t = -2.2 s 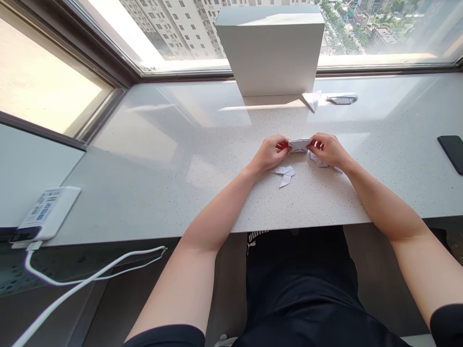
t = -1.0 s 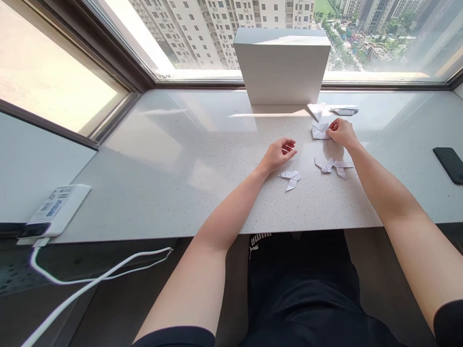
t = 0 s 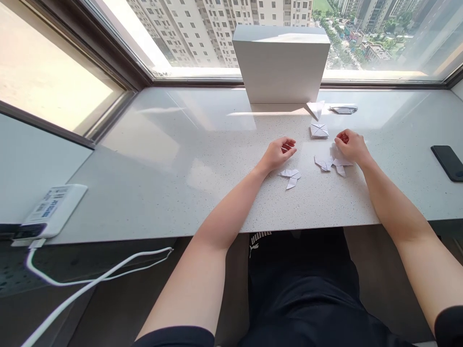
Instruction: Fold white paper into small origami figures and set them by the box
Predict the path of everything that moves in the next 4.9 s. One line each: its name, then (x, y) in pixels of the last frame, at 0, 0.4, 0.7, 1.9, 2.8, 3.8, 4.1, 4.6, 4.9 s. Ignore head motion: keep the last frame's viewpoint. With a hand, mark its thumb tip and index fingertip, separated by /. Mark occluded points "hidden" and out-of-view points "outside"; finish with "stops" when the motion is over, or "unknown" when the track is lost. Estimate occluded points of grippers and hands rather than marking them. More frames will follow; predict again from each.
white origami butterfly: (340, 166) (341, 165) (340, 163) (300, 144) stops
white origami butterfly: (323, 164) (323, 164) (323, 164) (323, 164) (316, 157) (317, 150) (315, 152) (314, 152) (311, 151)
right hand: (334, 140)/(335, 140) (336, 170)/(338, 163) (335, 163)/(343, 161) (317, 162)/(315, 156) (315, 162)/(310, 160) (312, 133)/(315, 147) (312, 134)/(312, 149) (302, 153)/(311, 149) (301, 154)/(315, 151)

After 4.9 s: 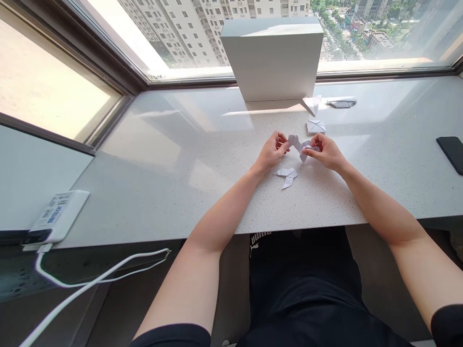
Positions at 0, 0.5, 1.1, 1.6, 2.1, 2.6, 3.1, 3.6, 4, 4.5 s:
left hand: (295, 141)/(286, 142) (302, 152)/(295, 145) (303, 147)/(296, 148) (302, 147)/(296, 147) (303, 145)/(293, 142) (294, 150)/(293, 148) (296, 155)/(291, 153) (301, 147)/(293, 146) (298, 142)/(294, 147) (296, 141)/(293, 145)
right hand: (297, 152)/(313, 148) (297, 148)/(307, 147) (299, 147)/(303, 149) (300, 147)/(300, 145) (300, 146)/(303, 142) (300, 143)/(307, 145) (297, 145)/(303, 147) (297, 141)/(304, 140) stops

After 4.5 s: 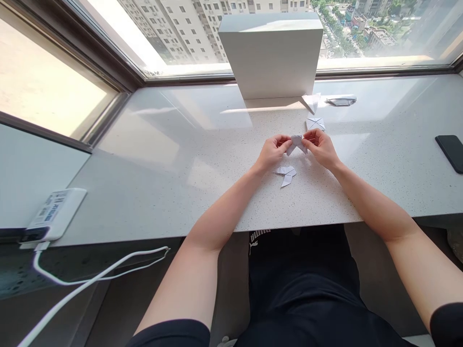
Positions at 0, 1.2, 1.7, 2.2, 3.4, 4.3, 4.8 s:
white origami butterfly: (296, 143) (295, 143) (299, 146) (300, 147) (298, 143) (350, 120) (352, 121)
white origami butterfly: (298, 144) (296, 144) (300, 147) (301, 148) (299, 143) (350, 120) (352, 121)
white origami butterfly: (287, 174) (303, 149) (301, 148) (301, 148) (299, 144) (350, 120) (352, 121)
left hand: (296, 139)/(292, 143) (295, 140)/(292, 143) (298, 144)/(295, 146) (303, 146)/(297, 149) (298, 141)/(294, 142) (288, 141)/(289, 141) (288, 141)/(289, 141)
right hand: (297, 137)/(303, 138) (295, 149)/(302, 145) (298, 143)/(305, 137) (298, 144)/(306, 138) (301, 141)/(302, 143) (354, 121)/(359, 119) (368, 117)/(369, 114)

